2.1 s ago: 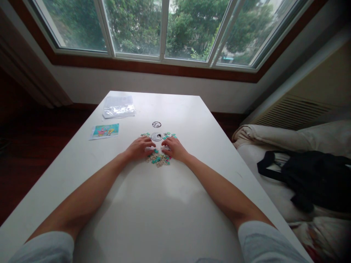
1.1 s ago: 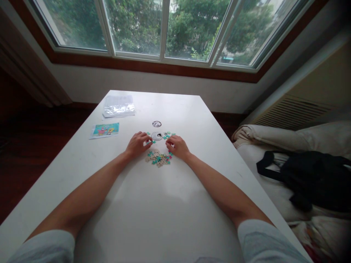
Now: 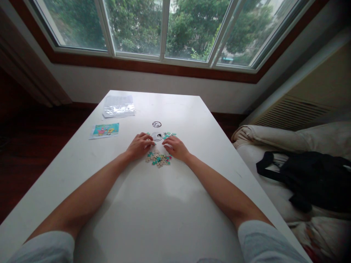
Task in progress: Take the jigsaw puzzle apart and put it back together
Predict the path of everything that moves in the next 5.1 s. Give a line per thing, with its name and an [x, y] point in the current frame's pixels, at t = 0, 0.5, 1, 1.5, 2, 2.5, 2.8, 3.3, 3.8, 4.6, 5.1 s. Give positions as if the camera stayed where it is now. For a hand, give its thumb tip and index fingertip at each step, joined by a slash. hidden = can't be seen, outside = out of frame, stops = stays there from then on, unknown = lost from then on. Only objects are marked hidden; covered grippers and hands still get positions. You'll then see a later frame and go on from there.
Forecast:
dark patterned jigsaw piece: hidden [157, 151] [163, 143] [164, 144] [164, 144] hidden hidden hidden hidden hidden hidden
teal jigsaw piece: hidden hidden hidden hidden hidden hidden [163, 152] [167, 149] [167, 149] [171, 142] [173, 142]
left hand: [151, 145]/[155, 145] [151, 143]/[154, 143] [153, 147]/[157, 148] [153, 151]/[161, 154] [152, 146]/[158, 146] [151, 149]/[155, 151] [147, 152]/[154, 153] [150, 151]/[153, 151] [148, 151]/[152, 150] [149, 151]/[154, 148] [150, 147]/[153, 146]
right hand: [165, 146]/[162, 146] [159, 153]/[156, 151] [165, 144]/[162, 142] [172, 140]/[169, 140] [168, 143]/[165, 142] [166, 152]/[163, 151] [164, 153]/[163, 152] [170, 148]/[167, 149] [165, 151]/[167, 151] [171, 143]/[171, 144] [173, 144]/[172, 143]

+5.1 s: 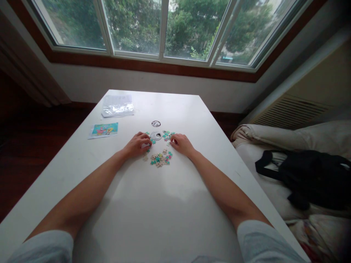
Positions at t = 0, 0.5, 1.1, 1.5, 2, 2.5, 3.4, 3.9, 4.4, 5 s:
left hand: [149, 147]/[152, 146] [148, 145]/[151, 146] [153, 152]/[156, 152] [157, 157]/[157, 155] [156, 153]/[155, 153] [154, 149]/[153, 151] [155, 152]/[156, 154] [155, 153]/[156, 153] [151, 150]/[155, 151] [148, 146]/[151, 148]
right hand: [172, 143]/[172, 143] [171, 142]/[173, 143] [166, 150]/[164, 149] [164, 152]/[162, 149] [163, 151]/[162, 149] [165, 144]/[166, 145] [165, 150]/[164, 149] [165, 149]/[164, 150] [173, 153]/[170, 152] [167, 147]/[166, 145]

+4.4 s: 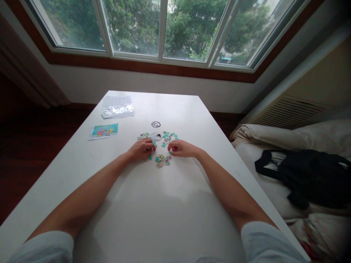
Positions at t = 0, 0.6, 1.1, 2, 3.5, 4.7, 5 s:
pink jigsaw piece: [169, 158] [169, 158] [168, 154] [167, 148] [174, 141] hidden hidden
teal jigsaw piece: [171, 150] [168, 145] [166, 144] hidden hidden hidden hidden
left hand: [151, 150]/[155, 152] [149, 146]/[151, 148] [147, 159]/[147, 155] [141, 150]/[144, 147] [143, 144]/[145, 141] [144, 143]/[148, 142] [144, 142]/[145, 142]
right hand: [173, 153]/[170, 152] [167, 147]/[166, 145] [167, 147]/[166, 146] [166, 148]/[165, 148] [158, 154]/[160, 154] [166, 149]/[164, 149] [164, 149]/[163, 149]

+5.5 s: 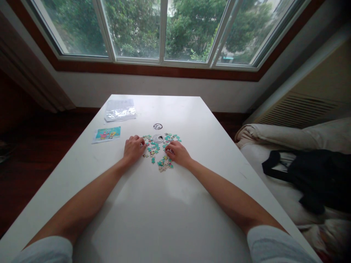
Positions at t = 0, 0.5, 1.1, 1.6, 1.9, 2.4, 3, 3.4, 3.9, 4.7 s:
left hand: [146, 144]/[145, 145] [145, 144]/[148, 144] [151, 150]/[153, 150] [152, 151]/[156, 152] [153, 153]/[155, 154] [153, 155]/[155, 156] [153, 152]/[154, 154] [150, 153]/[150, 154] [149, 152]/[150, 152] [159, 164]/[163, 163]
right hand: [167, 152]/[166, 152] [167, 152]/[166, 152] [166, 154]/[166, 154] [166, 154]/[164, 153] [170, 152]/[167, 152] [171, 154]/[170, 153] [170, 156]/[170, 153] [170, 156]/[169, 156] [176, 149]/[174, 150] [172, 157]/[170, 156]

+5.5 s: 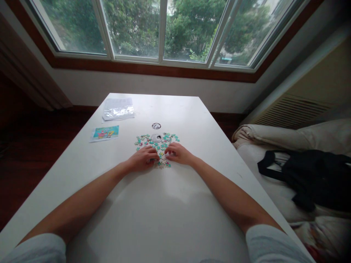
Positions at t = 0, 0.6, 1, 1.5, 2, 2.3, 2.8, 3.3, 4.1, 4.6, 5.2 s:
multicolored jigsaw piece: hidden [156, 158] [149, 149] [146, 146] [144, 145] [144, 145] [144, 145] hidden hidden hidden hidden
multicolored jigsaw piece: hidden hidden hidden hidden hidden hidden hidden hidden [165, 164] [164, 161] [168, 152]
left hand: [153, 161]/[159, 162] [155, 158]/[158, 160] [149, 149]/[150, 150] [145, 146]/[147, 146] [144, 145]/[146, 146] [143, 146]/[145, 147] [143, 145]/[145, 146] [146, 148]/[146, 147] [146, 147]/[146, 146] [149, 150]/[151, 150] [151, 157]/[153, 157]
right hand: [167, 157]/[166, 155] [164, 159]/[166, 157] [171, 151]/[171, 152] [173, 149]/[172, 149] [172, 148]/[172, 148] [171, 148]/[172, 147] [171, 148]/[172, 148] [171, 148]/[172, 148] [169, 151]/[170, 151] [164, 163]/[165, 161] [169, 150]/[171, 153]

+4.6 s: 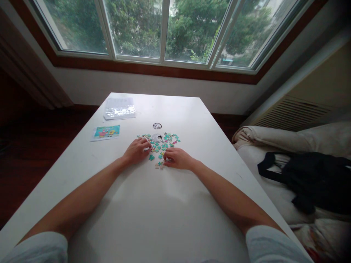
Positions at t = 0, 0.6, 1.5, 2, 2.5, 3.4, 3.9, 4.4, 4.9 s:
multicolored jigsaw piece: [165, 161] [168, 153] [172, 150] hidden hidden hidden hidden hidden hidden
teal jigsaw piece: [169, 165] [169, 165] [169, 165] [168, 162] [173, 152] hidden hidden hidden hidden
left hand: [150, 150]/[151, 150] [152, 157]/[153, 157] [150, 160]/[152, 161] [157, 164]/[156, 163] [157, 166]/[158, 163] [153, 159]/[155, 160] [157, 165]/[162, 164] [155, 163]/[157, 163] [153, 160]/[154, 162]
right hand: [165, 163]/[166, 161] [170, 151]/[172, 153] [173, 152]/[176, 154] [170, 167]/[169, 162] [174, 156]/[174, 154] [170, 158]/[169, 158] [167, 163]/[171, 162] [163, 169]/[167, 165] [163, 166]/[162, 163]

